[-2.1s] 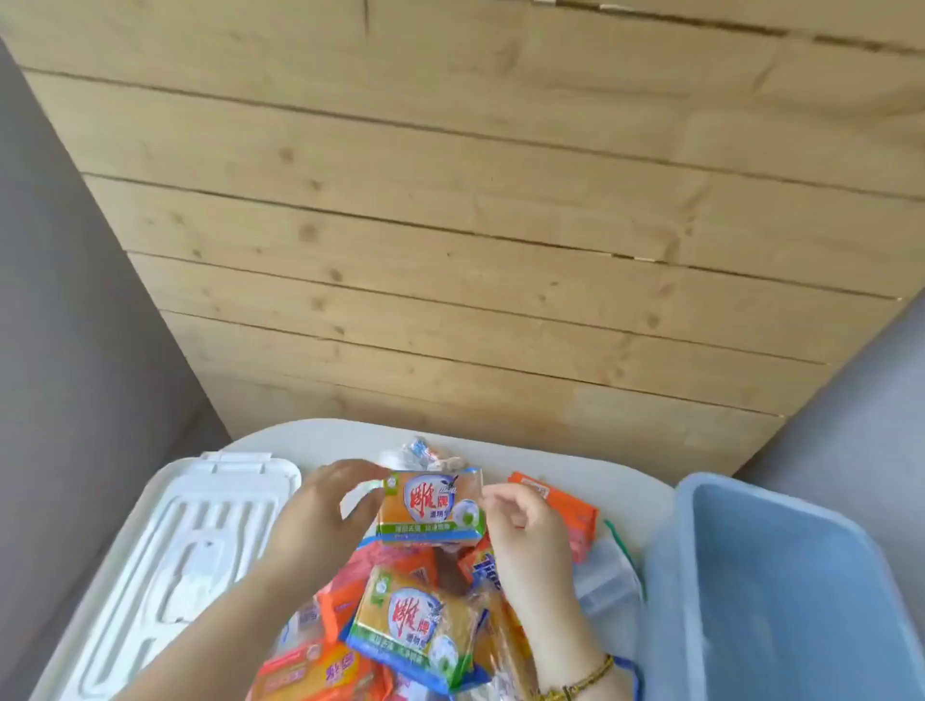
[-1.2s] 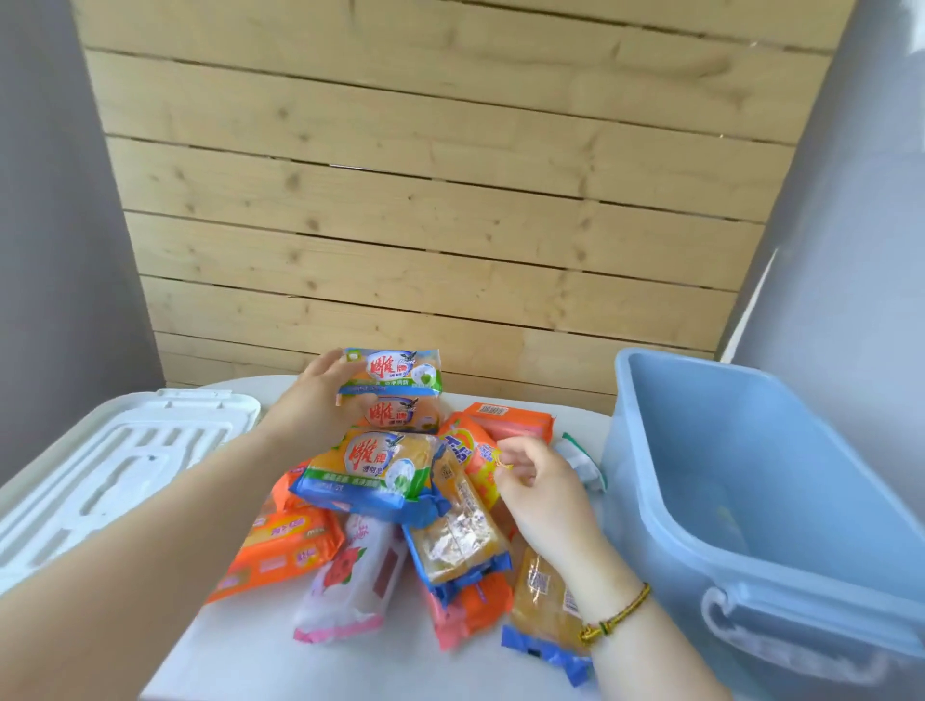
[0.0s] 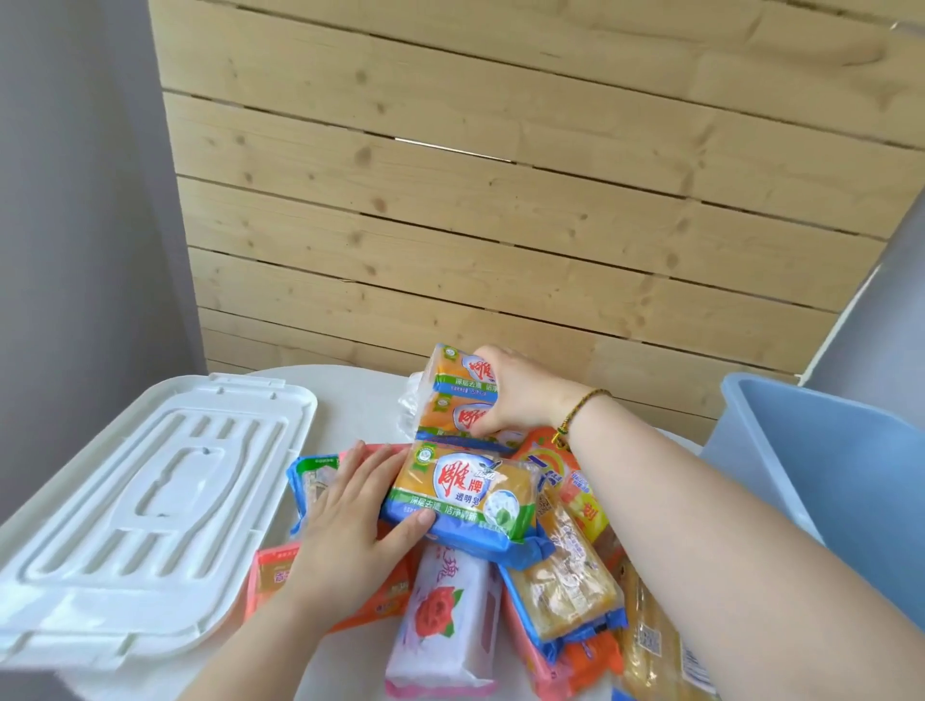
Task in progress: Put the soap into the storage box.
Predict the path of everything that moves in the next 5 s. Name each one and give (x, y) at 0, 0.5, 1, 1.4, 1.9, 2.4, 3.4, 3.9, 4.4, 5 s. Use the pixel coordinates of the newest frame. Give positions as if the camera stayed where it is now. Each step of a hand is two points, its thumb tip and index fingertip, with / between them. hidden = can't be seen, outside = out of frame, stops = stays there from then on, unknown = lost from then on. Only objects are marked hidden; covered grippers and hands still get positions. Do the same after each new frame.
clear-wrapped twin pack of Diao soap: (465, 400) (664, 296) outside (843, 498) (772, 495) (783, 495) (815, 516) (812, 504) stops
yellow Diao soap in blue and green wrapper: (465, 499) (465, 499) (465, 499) (465, 499) (465, 499) (465, 499) (465, 499) (465, 499) (451, 504) (561, 410)
left hand: (426, 511)/(412, 437) (470, 444)/(442, 389) (850, 483)/(766, 423) (805, 492)/(765, 414) (809, 502)/(767, 418) (811, 502)/(771, 418) (829, 490)/(760, 420) (527, 536)/(510, 465) (397, 589)/(367, 483) (384, 549)/(348, 477)
right hand: (462, 431)/(464, 364) (645, 347)/(644, 251) outside (817, 523)/(798, 459) (749, 512)/(742, 442) (797, 504)/(814, 493) (783, 473)/(827, 462) (712, 401)/(702, 380) (443, 553)/(438, 439) (557, 439)/(547, 341)

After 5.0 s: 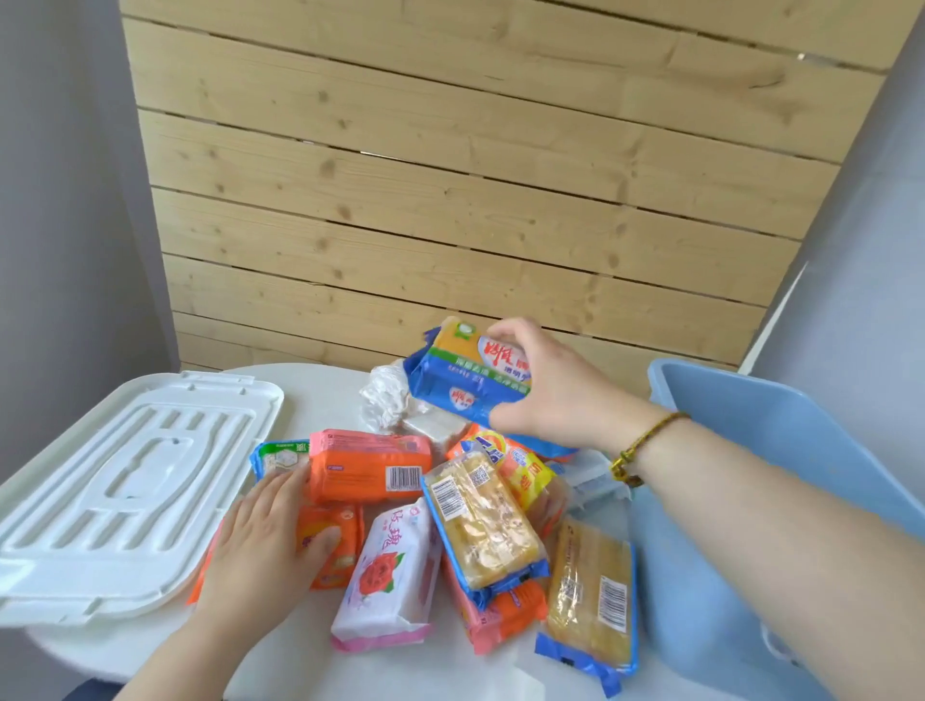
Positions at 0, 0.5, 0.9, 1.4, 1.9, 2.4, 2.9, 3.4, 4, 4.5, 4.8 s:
yellow Diao soap in blue and green wrapper: (484, 384) (830, 448) (739, 532) (714, 532) (722, 536) (750, 540) stops
yellow soap in blue-sided barcode wrapper: (483, 526) (483, 526) (483, 526) (483, 526) (483, 526) (483, 526) (467, 515) (468, 506) (685, 358) (763, 461) (721, 506)
left hand: (337, 519)/(306, 456) (582, 444)/(580, 405) (757, 516)/(696, 435) (746, 513)/(689, 422) (755, 510)/(688, 425) (611, 506)/(600, 439) (432, 585)/(393, 496) (435, 608)/(412, 523) (480, 528)/(473, 479) (699, 464)/(659, 421) (706, 517)/(736, 463)
right hand: (482, 411)/(477, 328) (838, 471)/(771, 404) (728, 555)/(688, 478) (703, 564)/(665, 489) (695, 551)/(664, 479) (726, 404)/(720, 389) (438, 557)/(470, 440) (460, 540)/(476, 450) (673, 389)/(658, 273) (767, 486)/(712, 404) (730, 542)/(668, 452)

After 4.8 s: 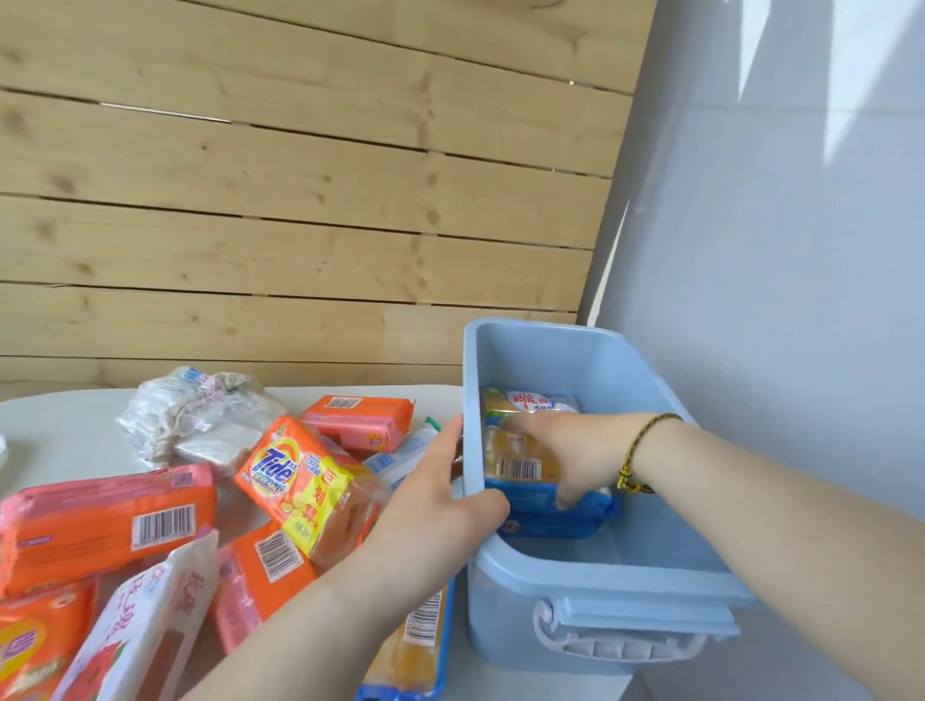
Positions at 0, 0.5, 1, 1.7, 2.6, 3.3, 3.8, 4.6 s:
orange and yellow Tide soap pack: (309, 489) (309, 489) (309, 489) (277, 472) (314, 311) (552, 482) (537, 538) (552, 522)
left hand: (497, 498)/(512, 433) (505, 500)/(496, 395) (297, 537)/(315, 509) (166, 635)/(178, 514) (232, 585)/(228, 499) (501, 422)/(472, 357) (494, 431)/(491, 361) (494, 431)/(499, 370)
right hand: (554, 504)/(495, 419) (541, 474)/(485, 414) (503, 405)/(510, 370) (257, 520)/(297, 398) (317, 353)/(344, 189) (549, 518)/(489, 415) (535, 550)/(473, 451) (560, 549)/(559, 466)

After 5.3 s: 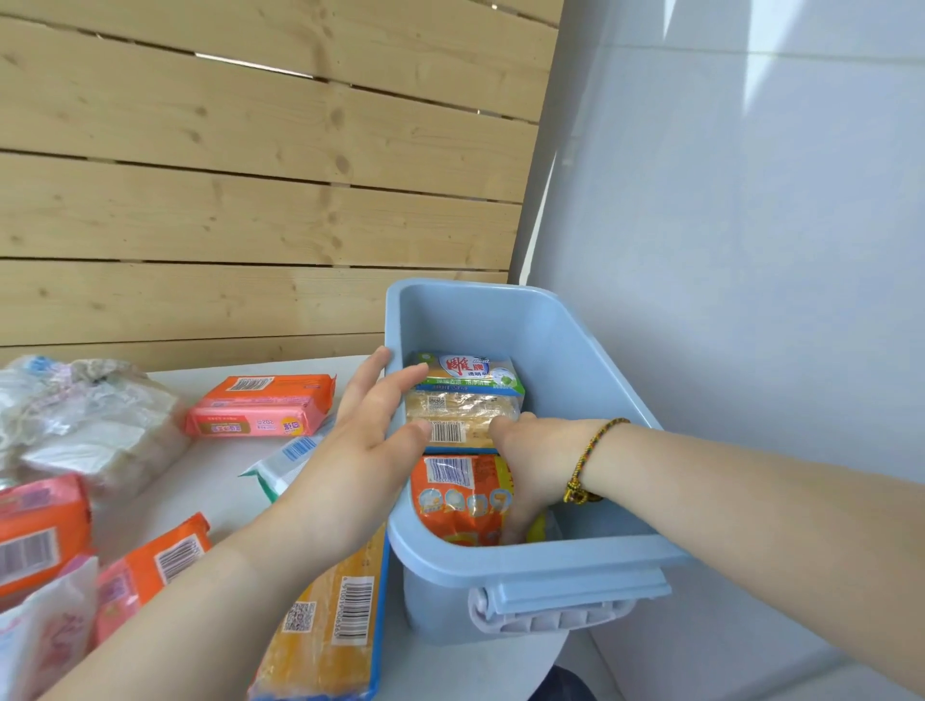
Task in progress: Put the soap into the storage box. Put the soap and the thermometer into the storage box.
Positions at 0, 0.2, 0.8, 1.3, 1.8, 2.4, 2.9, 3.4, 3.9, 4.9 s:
amber soap in clear wrapper with blue ends: (327, 619) (327, 619) (327, 619) (327, 619) (327, 619) (327, 619) (319, 659) (127, 674) (219, 578) (490, 528)
left hand: (422, 407)/(432, 357) (416, 407)/(424, 347) (416, 403)/(421, 345) (269, 477)/(279, 424) outside outside outside (24, 681)/(7, 520) (278, 538)/(187, 436) (422, 408)/(444, 356)
right hand: (495, 542)/(492, 451) (482, 508)/(520, 466) (496, 380)/(499, 395) (461, 333)/(442, 304) (167, 511)/(174, 448) outside/(14, 521) (270, 598)/(293, 486) (138, 596)/(151, 437) (258, 574)/(211, 436) (501, 529)/(456, 505)

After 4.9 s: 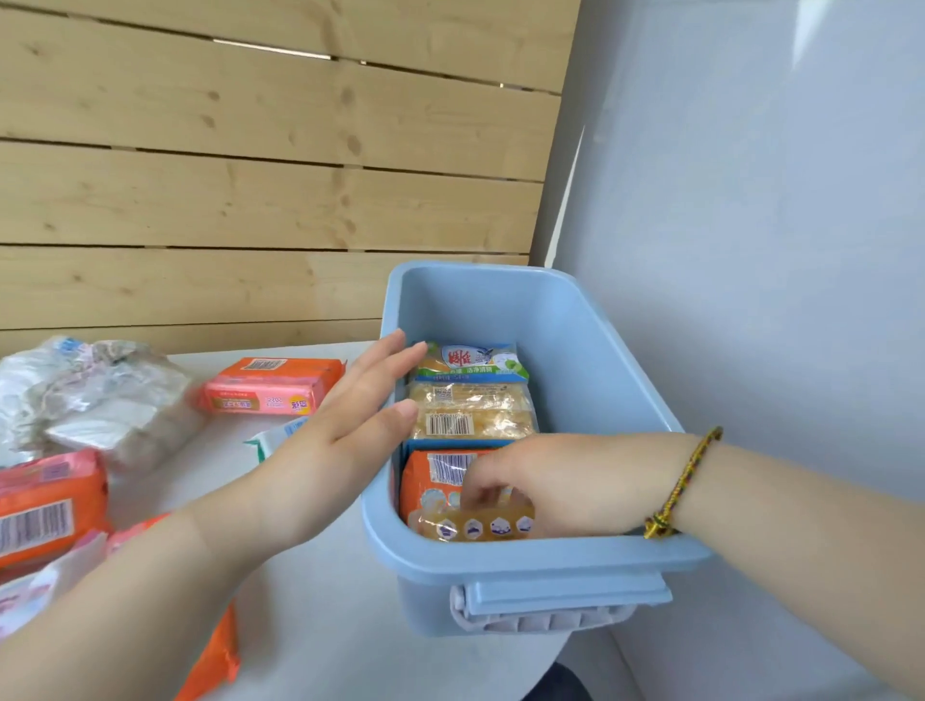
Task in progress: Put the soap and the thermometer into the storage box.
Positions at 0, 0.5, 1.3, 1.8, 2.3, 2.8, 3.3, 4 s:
amber soap in clear wrapper with blue ends: (484, 520) (500, 534) (493, 532) hidden hidden hidden hidden hidden
white and green wrapped soap: (279, 438) (279, 438) (279, 438) (279, 438) (279, 438) (310, 445) (273, 484) (233, 392)
right hand: (498, 522)/(454, 494) (492, 499)/(469, 506) (551, 481)/(553, 498) (541, 430)/(518, 448) (100, 475)/(52, 445) (329, 463)/(314, 390) (257, 513)/(303, 446) (190, 422)/(254, 408)

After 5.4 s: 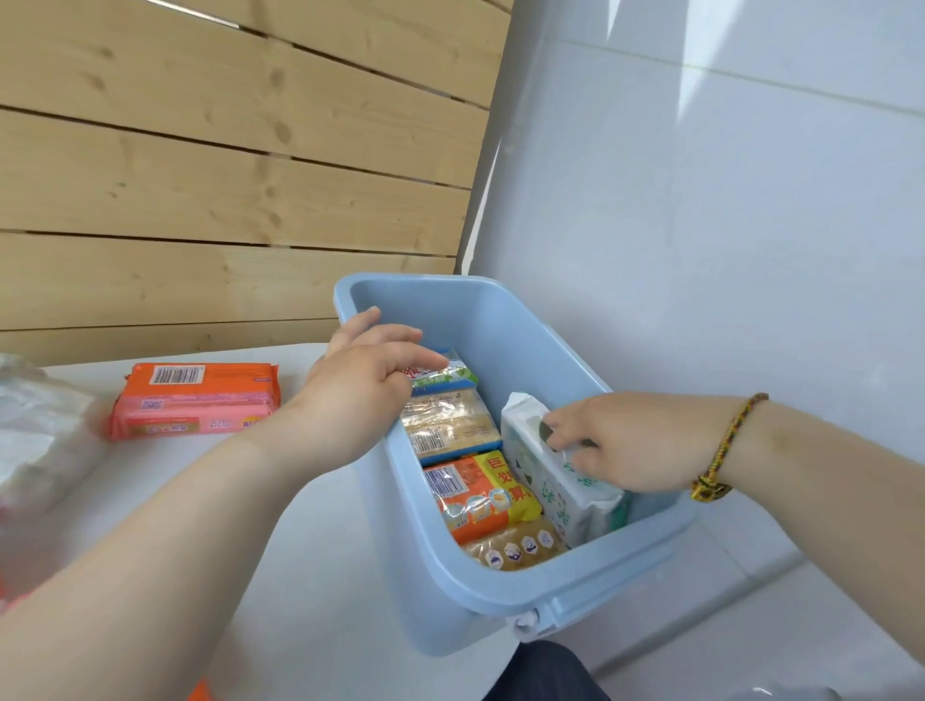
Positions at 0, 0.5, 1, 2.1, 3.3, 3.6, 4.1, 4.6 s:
white and green wrapped soap: (561, 470) (558, 484) (555, 497) (548, 483) stops
white and pink rose soap: hidden hidden hidden outside hidden (510, 398) (518, 359) (471, 366)
left hand: (390, 359)/(448, 347) (387, 362)/(448, 347) (385, 359)/(440, 343) outside outside (424, 335)/(415, 288) (425, 349)/(428, 294) (413, 352)/(431, 297)

